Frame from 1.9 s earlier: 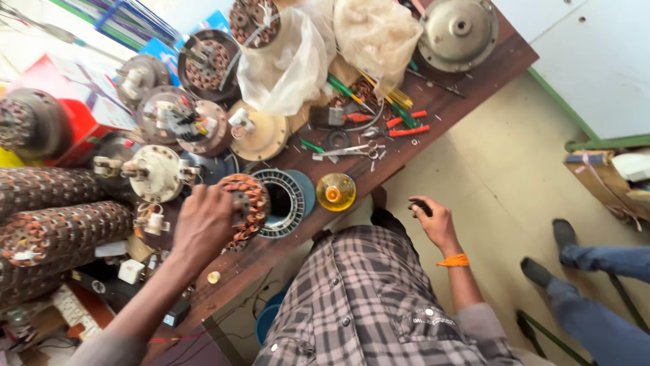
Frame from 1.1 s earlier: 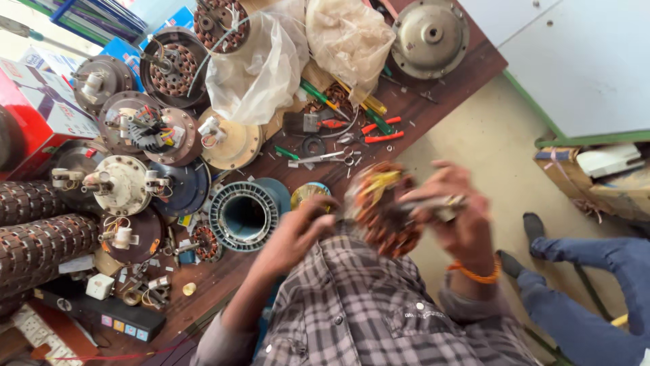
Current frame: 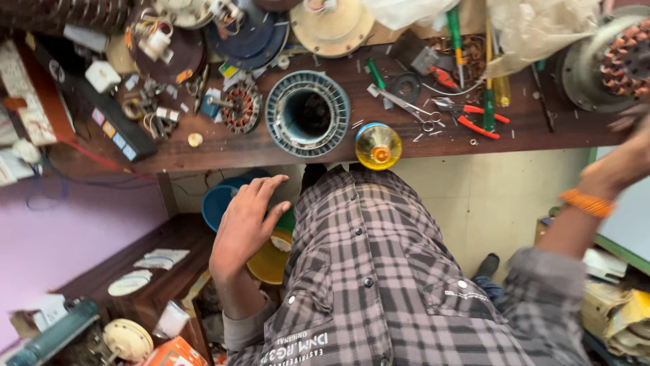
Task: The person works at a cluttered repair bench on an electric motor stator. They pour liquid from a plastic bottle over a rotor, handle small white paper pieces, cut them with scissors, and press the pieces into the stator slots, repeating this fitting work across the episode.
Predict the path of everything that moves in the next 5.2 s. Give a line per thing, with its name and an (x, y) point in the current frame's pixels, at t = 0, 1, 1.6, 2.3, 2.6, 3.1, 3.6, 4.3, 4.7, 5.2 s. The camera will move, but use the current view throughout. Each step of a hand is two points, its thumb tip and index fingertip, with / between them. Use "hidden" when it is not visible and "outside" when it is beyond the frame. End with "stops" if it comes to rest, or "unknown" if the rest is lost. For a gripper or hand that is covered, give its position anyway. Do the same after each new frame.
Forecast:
plastic bottle of yellow liquid with blue label: (378, 145) (405, 140) (424, 149) (339, 168) (217, 199) (235, 201) (217, 186) (63, 182) (60, 162) (60, 162)
small white bottle cap: (195, 139) (195, 139) (196, 135) (198, 129) (178, 173) (169, 209) (181, 162) (27, 191) (13, 185) outside
left hand: (286, 207)/(281, 179) (273, 158)/(270, 151) (237, 122)/(224, 100) (202, 130)/(205, 108) (204, 162)/(203, 120) (222, 179)/(213, 160) (302, 182)/(235, 145) (92, 154)/(40, 181) (85, 173)/(53, 194) (268, 103)/(257, 86)
right hand: (635, 96)/(642, 100) (408, 138)/(453, 117) (431, 136)/(498, 109) (373, 165)/(437, 92) (295, 184)/(289, 110) (300, 191)/(275, 132) (260, 194)/(253, 119) (441, 146)/(442, 145) (407, 169)/(410, 166) (417, 181)/(411, 169)

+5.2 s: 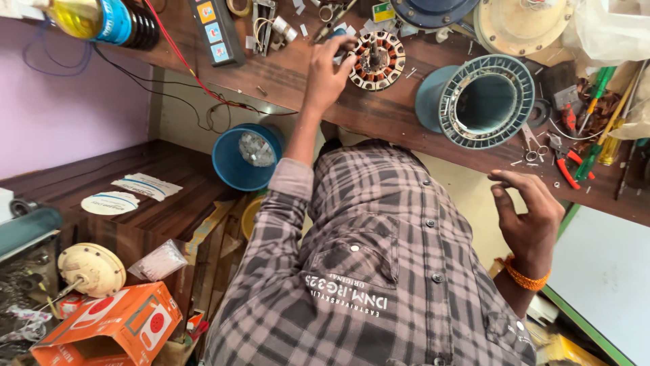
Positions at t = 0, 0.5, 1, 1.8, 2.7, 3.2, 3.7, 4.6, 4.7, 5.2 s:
small teal-edged stator with shaft: (376, 60) (376, 60) (377, 58) (415, 100) (418, 81) (480, 90) stops
steel scissors: (530, 140) (530, 140) (530, 140) (530, 140) (530, 140) (530, 140) (516, 123) (535, 124) stops
small white paper piece: hidden hidden hidden (506, 99) (506, 99) (486, 96) (463, 126) (463, 126) (463, 127) (463, 132)
left hand: (357, 54)/(356, 32) (353, 39)/(349, 18) (371, 34)/(363, 17) (361, 55)/(377, 59) (380, 51)/(378, 24) (405, 113)/(417, 95) (412, 157)/(422, 143) (414, 165)/(419, 153) (414, 163)/(419, 151) (398, 155)/(402, 141)
right hand: (495, 186)/(499, 174) (511, 202)/(515, 195) (514, 202)/(520, 191) (504, 174)/(508, 166) (518, 163)/(519, 156) (450, 116)/(470, 94) (498, 126)/(505, 118) (462, 132)/(468, 118) (456, 134)/(464, 120) (476, 138)/(490, 114)

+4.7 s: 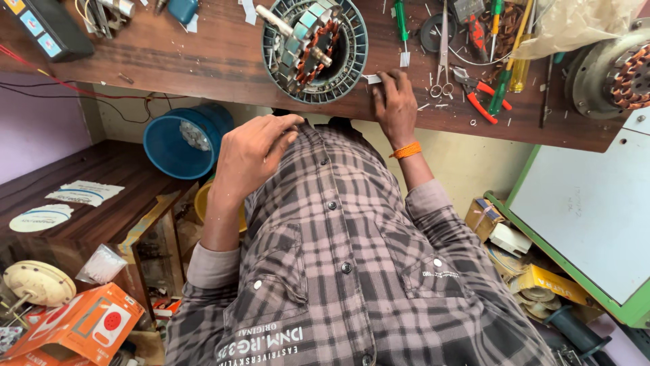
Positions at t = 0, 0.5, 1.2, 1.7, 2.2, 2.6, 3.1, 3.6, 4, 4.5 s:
small white paper piece: (373, 78) (386, 82) (352, 116) (260, 84) hidden hidden hidden hidden hidden hidden
small white paper piece: (404, 59) (405, 63) (356, 104) (251, 67) (227, 35) stops
cream plastic bag: (577, 20) (577, 20) (577, 20) (577, 20) (577, 20) (577, 20) outside outside outside outside
left hand: (295, 134)/(296, 120) (281, 128)/(282, 112) (270, 134)/(270, 121) (238, 152)/(238, 140) (231, 121)/(231, 107) (238, 75)/(241, 62) (248, 112)/(249, 100) (266, 116)/(266, 105) (253, 112)/(256, 103) (247, 91)/(256, 85)
right hand: (375, 86)/(380, 68) (402, 86)/(410, 56) (352, 135)/(354, 108) (288, 102)/(264, 74) (324, 118)/(318, 107) (604, 66)/(601, 56) outside unknown

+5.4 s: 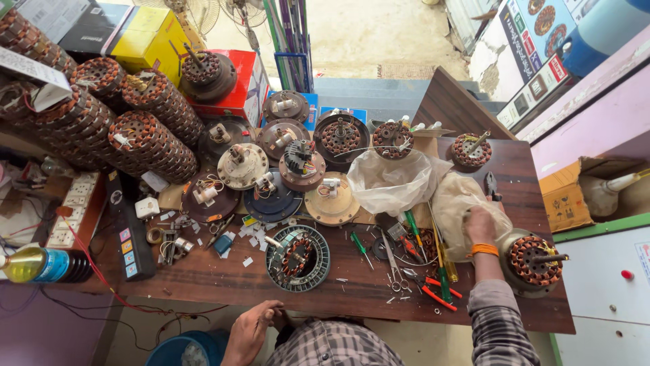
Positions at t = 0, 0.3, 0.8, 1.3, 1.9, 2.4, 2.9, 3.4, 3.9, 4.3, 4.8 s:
cream plastic bag: (467, 211) (468, 214) (467, 235) stops
bunch of white paper pieces: hidden hidden (493, 226) (359, 291) (315, 308) (283, 287) stops
folded white paper piece: hidden hidden hidden hidden hidden hidden (315, 292) (298, 300) (313, 317) (323, 297) (340, 300)
left hand: (271, 306)/(279, 305) (274, 309)/(281, 308) (278, 338)/(274, 329) (291, 321)/(290, 310) (300, 274)/(304, 263) (260, 295)/(271, 298) (287, 292)/(291, 288) (297, 301)/(296, 300) (312, 320)/(310, 314) (323, 300)/(324, 291) (335, 295)/(333, 288)
right hand: (463, 205)/(463, 204) (467, 207)/(469, 201) (496, 223)/(497, 216) (362, 292)/(361, 286) (326, 308)/(326, 303) (309, 283)/(313, 267) (313, 290)/(312, 281) (300, 310)/(297, 305) (318, 319)/(319, 313) (328, 302)/(328, 295) (340, 299)/(340, 296)

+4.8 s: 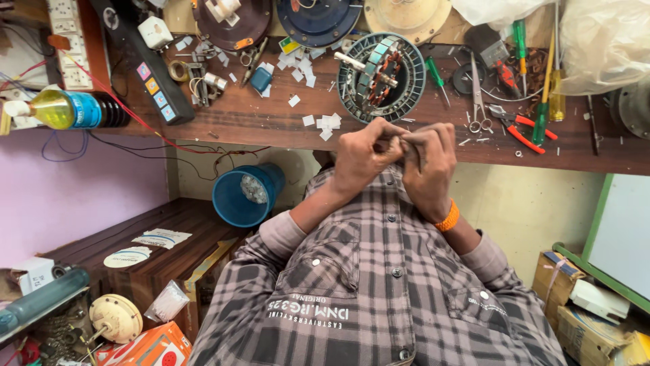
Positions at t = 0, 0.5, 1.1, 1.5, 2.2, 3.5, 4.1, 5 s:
folded white paper piece: (405, 144) (435, 150) (419, 136) (426, 165) (409, 139) (416, 148) (412, 141) (401, 149)
left hand: (398, 137)/(396, 130) (405, 151)/(410, 128) (415, 146)/(412, 131) (392, 121)/(399, 115) (401, 135)/(403, 131) (409, 147)/(409, 142) (408, 146)/(406, 140) (395, 142)/(400, 140)
right hand: (406, 142)/(408, 140) (444, 133)/(435, 129) (424, 143)/(428, 136) (430, 163)/(433, 156) (413, 142)/(421, 129) (419, 143)/(426, 144) (416, 140)/(417, 135) (407, 140)/(406, 140)

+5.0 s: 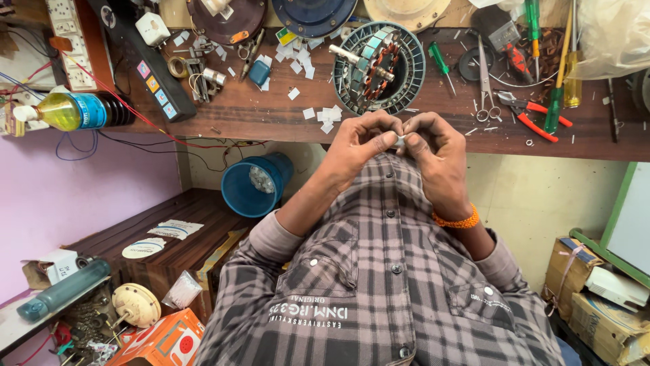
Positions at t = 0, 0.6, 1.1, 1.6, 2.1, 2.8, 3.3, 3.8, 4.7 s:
folded white paper piece: (400, 142) (398, 129) (409, 118) hidden hidden hidden hidden hidden hidden
left hand: (394, 135)/(399, 133) (390, 129)/(400, 118) (398, 125)/(401, 117) (395, 324)/(395, 317) (396, 307)/(396, 306) (422, 299)/(411, 303) (423, 293)/(417, 290) (379, 257)/(394, 243) (365, 155)/(371, 146)
right hand: (406, 133)/(406, 132) (413, 120)/(417, 103) (411, 119)/(416, 118) (418, 132)/(408, 128) (414, 120)/(405, 117) (453, 113)/(442, 110) (452, 108)/(440, 104) (476, 92)/(466, 84) (400, 144)/(400, 130)

